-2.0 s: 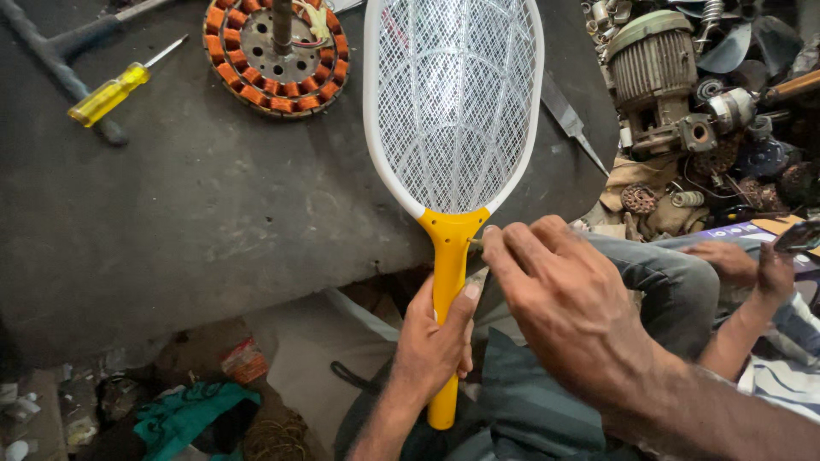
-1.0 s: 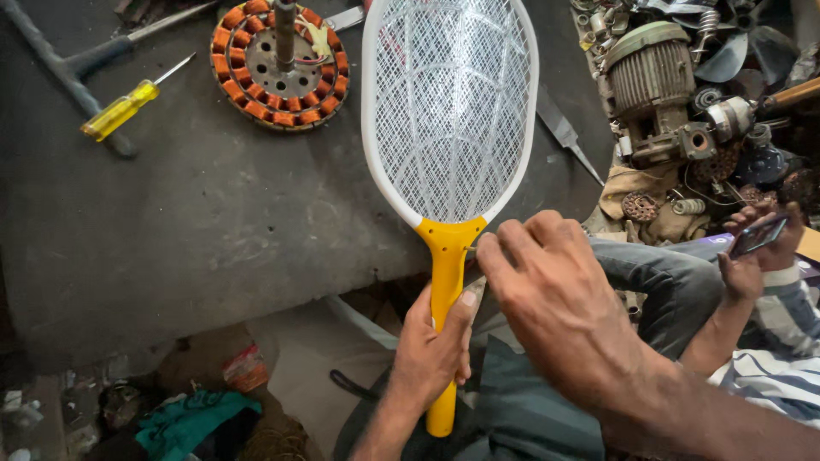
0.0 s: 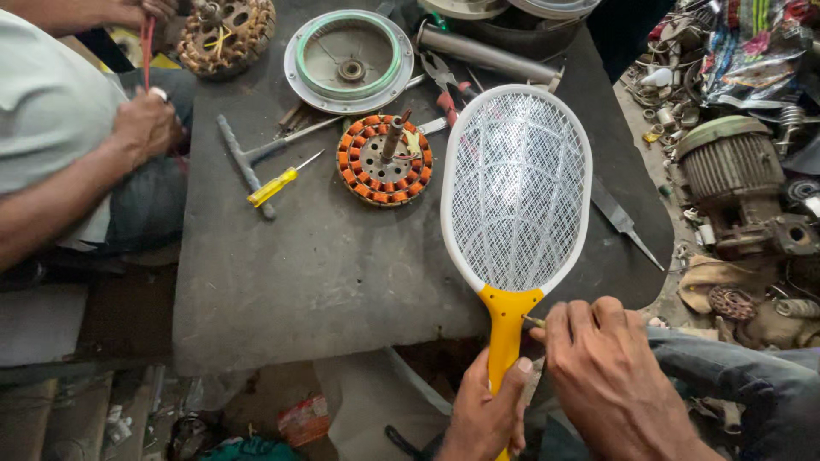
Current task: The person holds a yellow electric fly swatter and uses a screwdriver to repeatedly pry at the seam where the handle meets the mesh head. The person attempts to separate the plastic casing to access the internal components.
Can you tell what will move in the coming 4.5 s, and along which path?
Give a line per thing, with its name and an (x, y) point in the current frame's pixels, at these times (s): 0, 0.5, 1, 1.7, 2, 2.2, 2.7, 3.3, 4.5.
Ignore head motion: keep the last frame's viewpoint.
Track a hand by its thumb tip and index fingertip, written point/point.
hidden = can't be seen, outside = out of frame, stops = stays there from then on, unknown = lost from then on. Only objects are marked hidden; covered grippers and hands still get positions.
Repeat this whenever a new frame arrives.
small clear-handled screwdriver: (539, 323) (530, 313) (528, 308) (537, 313) hidden hidden hidden hidden (537, 311)
right hand: (552, 347)/(559, 323) (550, 347)/(554, 323) (557, 343)/(550, 316) (548, 337)/(556, 321) (547, 337)/(553, 321) (553, 341)/(550, 318) (561, 345)/(555, 312) (561, 338)/(549, 308) (552, 334)/(540, 297)

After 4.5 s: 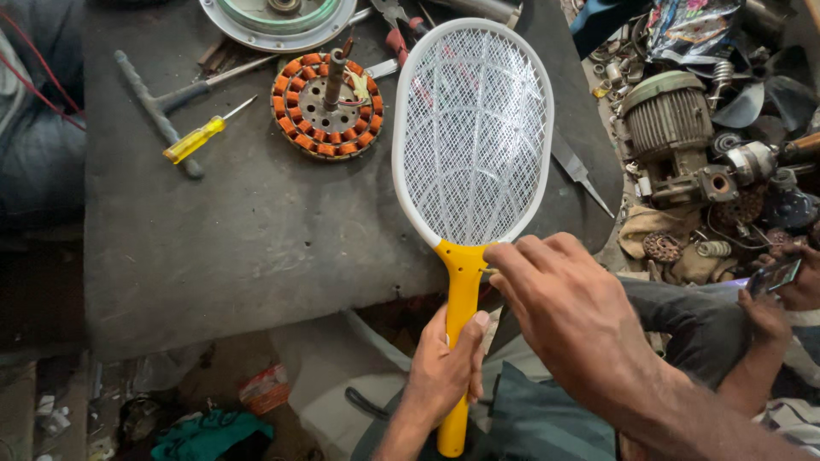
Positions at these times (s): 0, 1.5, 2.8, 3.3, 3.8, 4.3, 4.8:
right hand: (508, 295)/(497, 257) (509, 294)/(509, 262) (487, 285)/(495, 255) (491, 301)/(485, 272) (501, 313)/(496, 283) (487, 305)/(478, 263) (485, 295)/(484, 267)

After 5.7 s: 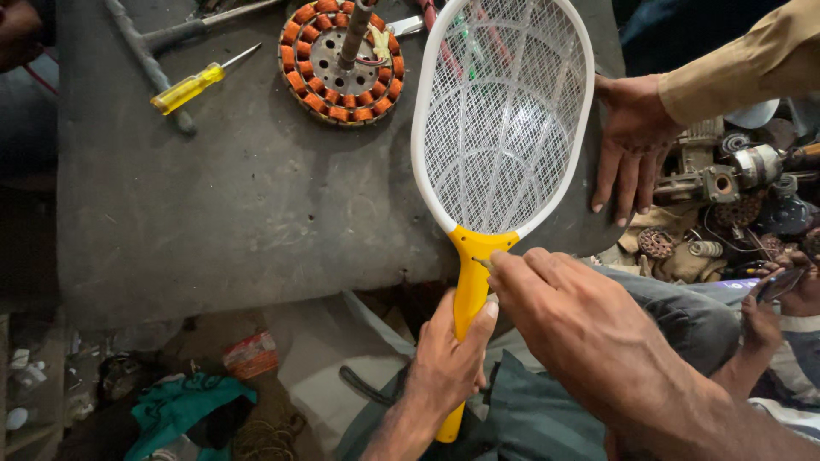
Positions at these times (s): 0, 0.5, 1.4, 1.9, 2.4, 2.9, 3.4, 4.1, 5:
yellow and white electric fly swatter: (496, 163) (496, 162) (492, 166) (501, 166) (500, 166) (518, 157) (519, 169) (525, 179) (505, 153)
small clear-handled screwdriver: (487, 264) (480, 258) (495, 265) (498, 266) (486, 263) (504, 252) (496, 255) (509, 274) (494, 260)
left hand: (493, 306)/(490, 304) (494, 306)/(486, 301) (487, 305)/(479, 310) (491, 307)/(481, 311) (492, 309)/(481, 308) (501, 302)/(481, 278) (503, 309)/(485, 278) (504, 316)/(486, 290) (483, 296)/(465, 292)
right hand: (525, 315)/(507, 276) (529, 306)/(488, 261) (499, 286)/(515, 283) (516, 296)/(538, 291) (529, 290)/(535, 281) (543, 290)/(530, 265) (532, 290)/(534, 252) (505, 292)/(501, 246) (508, 292)/(498, 253)

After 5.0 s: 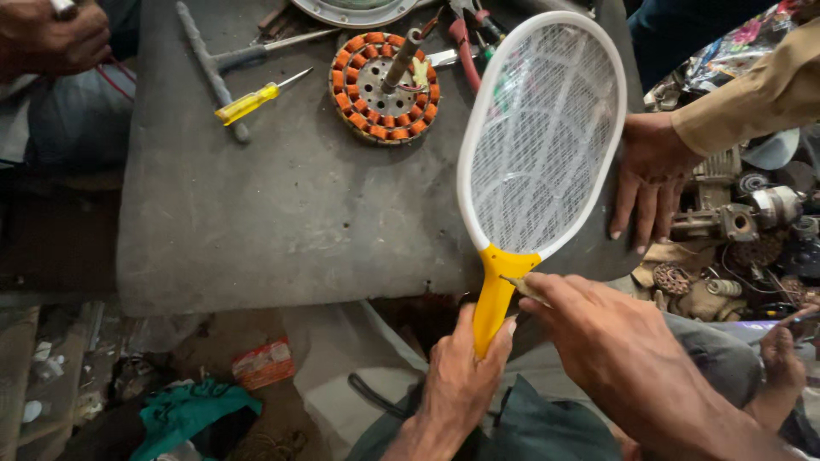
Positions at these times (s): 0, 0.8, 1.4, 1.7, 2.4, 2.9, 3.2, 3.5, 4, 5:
yellow and white electric fly swatter: (532, 188) (522, 191) (536, 196) (540, 198) (510, 194) (511, 188) (513, 189) (512, 193) (516, 190) (528, 186)
small clear-handled screwdriver: (525, 288) (507, 279) (521, 284) (520, 280) (494, 280) (498, 275) (499, 275) (510, 287) (498, 281) (518, 280)
right hand: (539, 319)/(528, 281) (536, 325)/(517, 283) (539, 319)/(521, 258) (530, 312)/(533, 270) (534, 331)/(506, 292) (521, 327)/(516, 298) (522, 334)/(510, 283) (517, 318)/(528, 298) (548, 341)/(510, 289) (525, 309)/(540, 294)

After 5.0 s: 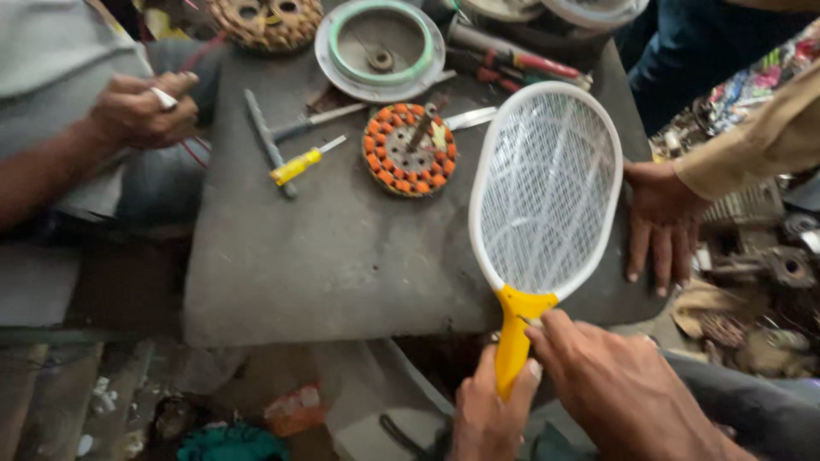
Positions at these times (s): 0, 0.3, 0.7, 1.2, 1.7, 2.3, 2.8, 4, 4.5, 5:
yellow and white electric fly swatter: (539, 237) (541, 242) (577, 293) (539, 235) (520, 246) (522, 249) (523, 243) (552, 244) (554, 246) (548, 255)
small clear-handled screwdriver: (533, 323) (532, 329) (555, 360) (539, 349) (512, 331) (506, 332) (511, 327) (537, 325) (548, 334) (538, 337)
left hand: (533, 365)/(511, 348) (532, 353)/(510, 331) (528, 336)/(508, 318) (538, 378)/(518, 362) (524, 373)/(507, 364) (524, 373)/(507, 365) (524, 369)/(505, 358) (544, 375)/(520, 352) (543, 380)/(516, 351) (540, 382)/(513, 353)
right hand: (540, 351)/(555, 337) (560, 358)/(557, 324) (557, 356)/(568, 345) (572, 371)/(541, 333) (532, 367)/(530, 336) (556, 375)/(513, 332) (557, 372)/(521, 327) (573, 368)/(558, 341) (564, 369)/(564, 347) (569, 376)/(564, 347)

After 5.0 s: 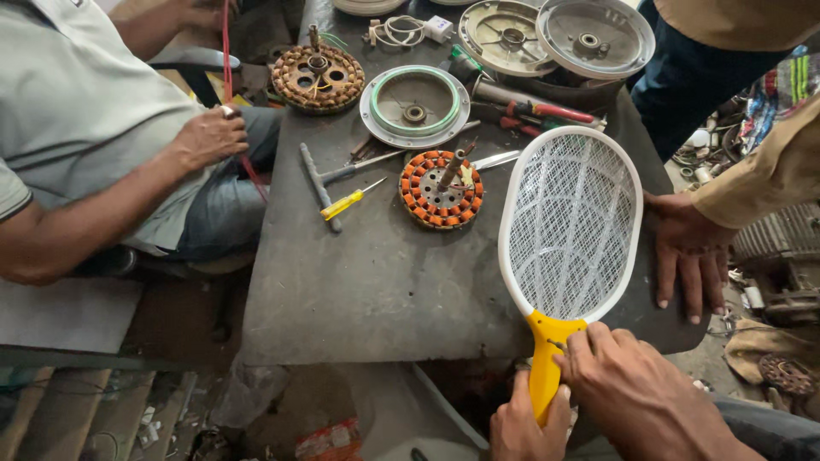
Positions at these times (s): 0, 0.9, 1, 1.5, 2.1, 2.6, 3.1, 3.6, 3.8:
yellow and white electric fly swatter: (566, 266) (564, 262) (563, 264) (578, 300) (550, 252) (540, 238) (572, 274) (548, 236) (545, 246)
small clear-handled screwdriver: (562, 347) (553, 338) (551, 341) (547, 333) (541, 325) hidden hidden hidden hidden
left hand: (568, 392)/(539, 366) (558, 391)/(536, 367) (555, 394)/(532, 369) (541, 381)/(523, 359) (550, 377)/(533, 367) (543, 368)/(524, 358) (512, 331)/(501, 325) (536, 365)/(525, 354) (545, 373)/(530, 365)
right hand: (597, 385)/(589, 357) (576, 374)/(577, 351) (577, 375)/(576, 354) (565, 373)/(576, 360) (572, 349)/(571, 326) (570, 353)/(572, 329) (554, 335)/(561, 335) (563, 339)/(557, 312) (565, 341)/(554, 310)

